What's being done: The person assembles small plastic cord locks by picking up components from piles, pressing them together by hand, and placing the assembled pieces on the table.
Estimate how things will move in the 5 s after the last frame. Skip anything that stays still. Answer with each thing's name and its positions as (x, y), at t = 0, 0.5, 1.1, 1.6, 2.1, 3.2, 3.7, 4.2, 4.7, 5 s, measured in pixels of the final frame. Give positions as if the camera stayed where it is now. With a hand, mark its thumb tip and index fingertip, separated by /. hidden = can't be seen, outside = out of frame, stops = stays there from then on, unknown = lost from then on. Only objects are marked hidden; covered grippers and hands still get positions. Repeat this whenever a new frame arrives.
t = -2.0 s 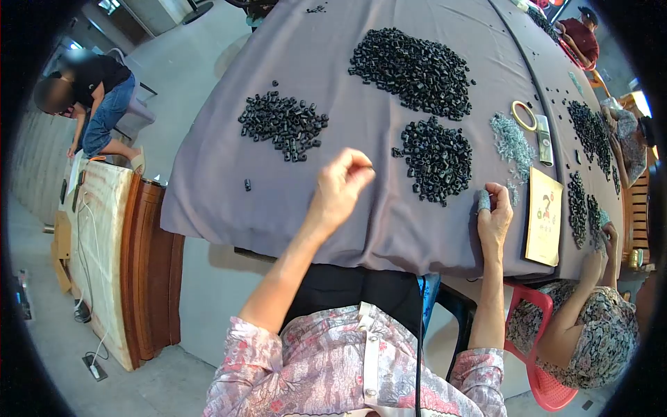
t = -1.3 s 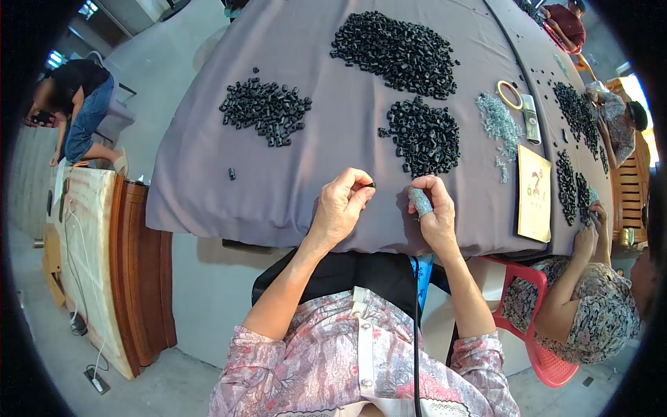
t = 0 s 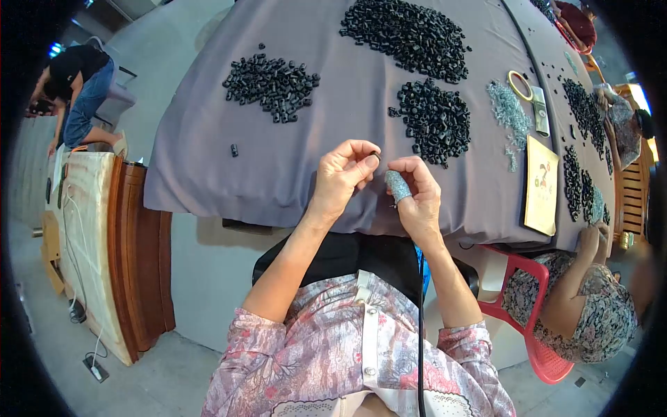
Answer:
black cord lock plunger: (393, 112) (393, 112) (393, 112) hidden hidden (379, 158) (380, 159) hidden hidden hidden
left hand: (374, 158)/(377, 153) (373, 161)/(379, 158) (363, 153)/(369, 150) (361, 152)/(367, 148) (367, 154)/(372, 149) (368, 155)/(371, 153) (370, 157)/(373, 155) (371, 160)/(376, 160) (370, 161)/(375, 161) (379, 171)/(382, 171)
right hand: (394, 181)/(392, 168) (390, 173)/(388, 161) (412, 125)/(403, 114) (399, 116)/(391, 106) (402, 148)/(398, 143) (385, 158)/(384, 155) (386, 156)/(384, 158) (384, 164)/(387, 167) (377, 165)/(383, 170) (379, 172)/(387, 177)

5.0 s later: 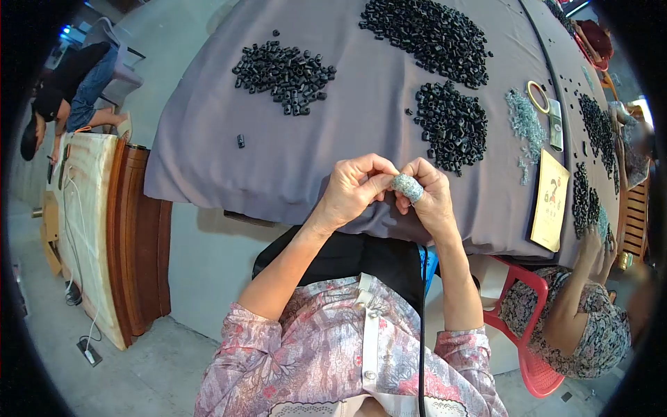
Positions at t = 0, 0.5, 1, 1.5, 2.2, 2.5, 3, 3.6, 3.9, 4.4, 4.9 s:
black cord lock housing: hidden (394, 171) (396, 178) (392, 177) (356, 167) (338, 163) hidden hidden hidden hidden (267, 139)
left hand: (394, 175)/(397, 176) (392, 169)/(389, 156) (390, 169)/(388, 160) (391, 164)/(391, 160) (394, 166)/(396, 160) (341, 150)/(341, 152) (270, 134)/(269, 131) (277, 137)/(270, 132) (278, 138)/(272, 133) (275, 135)/(269, 127) (359, 136)/(358, 132)
right hand: (394, 176)/(401, 182) (394, 175)/(397, 169) (387, 184)/(387, 169) (394, 182)/(388, 167) (392, 194)/(397, 167) (512, 183)/(515, 173) (519, 172)/(520, 164) (522, 167)/(520, 156) (518, 165)/(521, 158) (505, 171)/(505, 155) (496, 171)/(498, 155)

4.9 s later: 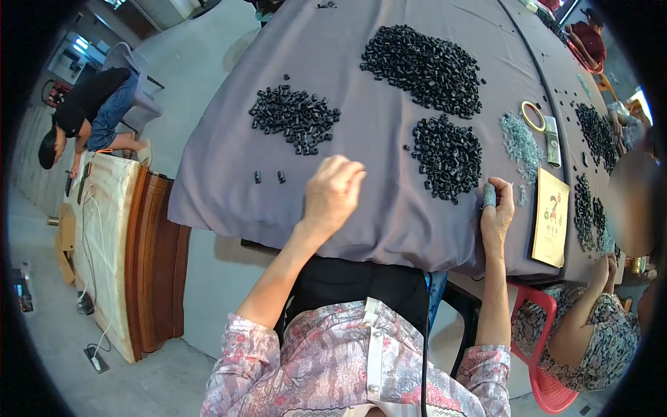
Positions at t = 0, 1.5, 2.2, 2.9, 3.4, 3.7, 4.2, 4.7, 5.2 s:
left hand: (360, 173)/(359, 170) (415, 135)/(413, 130) (384, 182)/(387, 175) (373, 185)/(378, 179) (375, 185)/(378, 180) (372, 182)/(374, 178) (378, 192)/(379, 182) (384, 196)/(383, 185) (367, 182)/(371, 175)
right hand: (491, 196)/(491, 180) (488, 190)/(488, 180) (492, 197)/(491, 180) (393, 204)/(393, 185) (391, 203)/(391, 182) (391, 205)/(388, 180) (393, 207)/(389, 182) (399, 203)/(394, 189) (393, 207)/(389, 188)

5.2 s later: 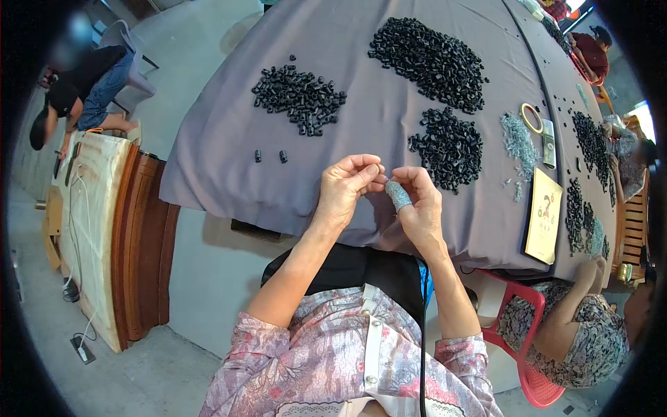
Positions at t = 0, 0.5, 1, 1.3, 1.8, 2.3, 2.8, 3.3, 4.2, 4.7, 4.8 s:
black cord lock housing: (385, 177) (380, 175) (379, 173) (361, 166) (364, 167) (362, 165) (360, 164) (363, 165) stops
left hand: (375, 166)/(379, 159) (377, 172)/(380, 169) (372, 165)/(376, 166) (355, 159)/(358, 159) (356, 161)/(364, 158) (355, 158)/(361, 160) (351, 158)/(356, 159) (355, 159)/(361, 162) stops
right hand: (398, 193)/(396, 173) (387, 187)/(393, 169) (421, 159)/(415, 146) (416, 157)/(410, 144) (424, 145)/(413, 131) (412, 158)/(403, 146) (370, 144)/(358, 130) (456, 131)/(448, 118) (444, 121)/(436, 110) (429, 111)/(429, 108) (431, 112)/(428, 104)

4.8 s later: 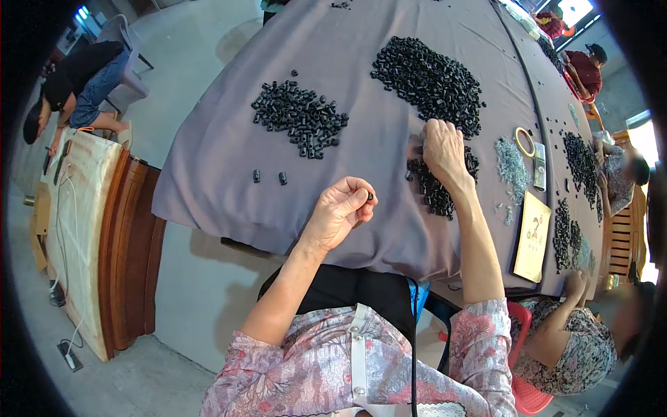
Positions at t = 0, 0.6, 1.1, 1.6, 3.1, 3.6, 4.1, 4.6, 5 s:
black cord lock housing: (370, 196) (381, 199) (386, 208) (384, 208) hidden (385, 215) (351, 204) (316, 194) (290, 186)
left hand: (363, 191)/(368, 191) (376, 197)/(378, 195) (381, 203)/(382, 203) (380, 203)/(382, 204) (385, 211)/(385, 198) (384, 207)/(386, 205) (311, 178)/(309, 179) (321, 180)/(319, 176) (372, 204)/(371, 202)
right hand: (431, 139)/(429, 131) (396, 211)/(393, 205) (392, 211)/(393, 209) (389, 210)/(390, 209) (380, 222)/(380, 210) (376, 224)/(382, 208) (428, 210)/(426, 198) (421, 192)/(416, 182) (413, 185)/(415, 175)

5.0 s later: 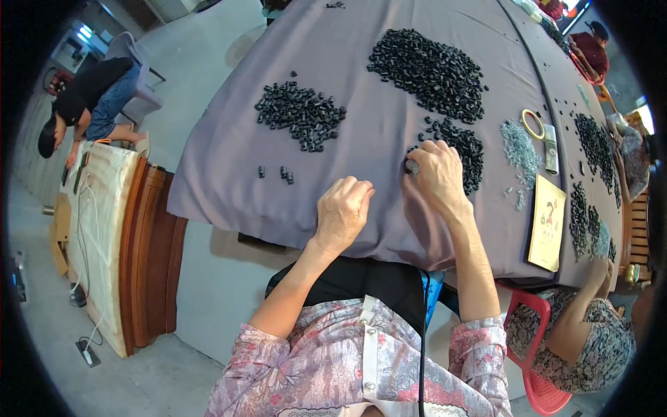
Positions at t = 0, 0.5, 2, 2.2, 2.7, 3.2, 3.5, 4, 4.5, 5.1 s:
black cord lock housing: hidden hidden hidden hidden (383, 183) (393, 200) (394, 199) (390, 197) stops
black cord lock plunger: hidden hidden (409, 174) (409, 174) (409, 174) (409, 174) (409, 174) hidden hidden (389, 195)
left hand: (370, 191)/(368, 188) (365, 190)/(363, 187) (322, 150)/(320, 145) (321, 152)/(318, 145) (376, 185)/(380, 183) (388, 196)/(392, 194) (389, 196)/(395, 196) (385, 193)/(391, 193) stops
right hand: (412, 170)/(414, 160) (418, 163)/(412, 157) (415, 198)/(413, 186) (419, 210)/(419, 199) (419, 210)/(417, 196) (405, 206)/(401, 194) (402, 207)/(401, 195) (421, 184)/(413, 170) (413, 187)/(408, 174) (393, 196)/(392, 190)

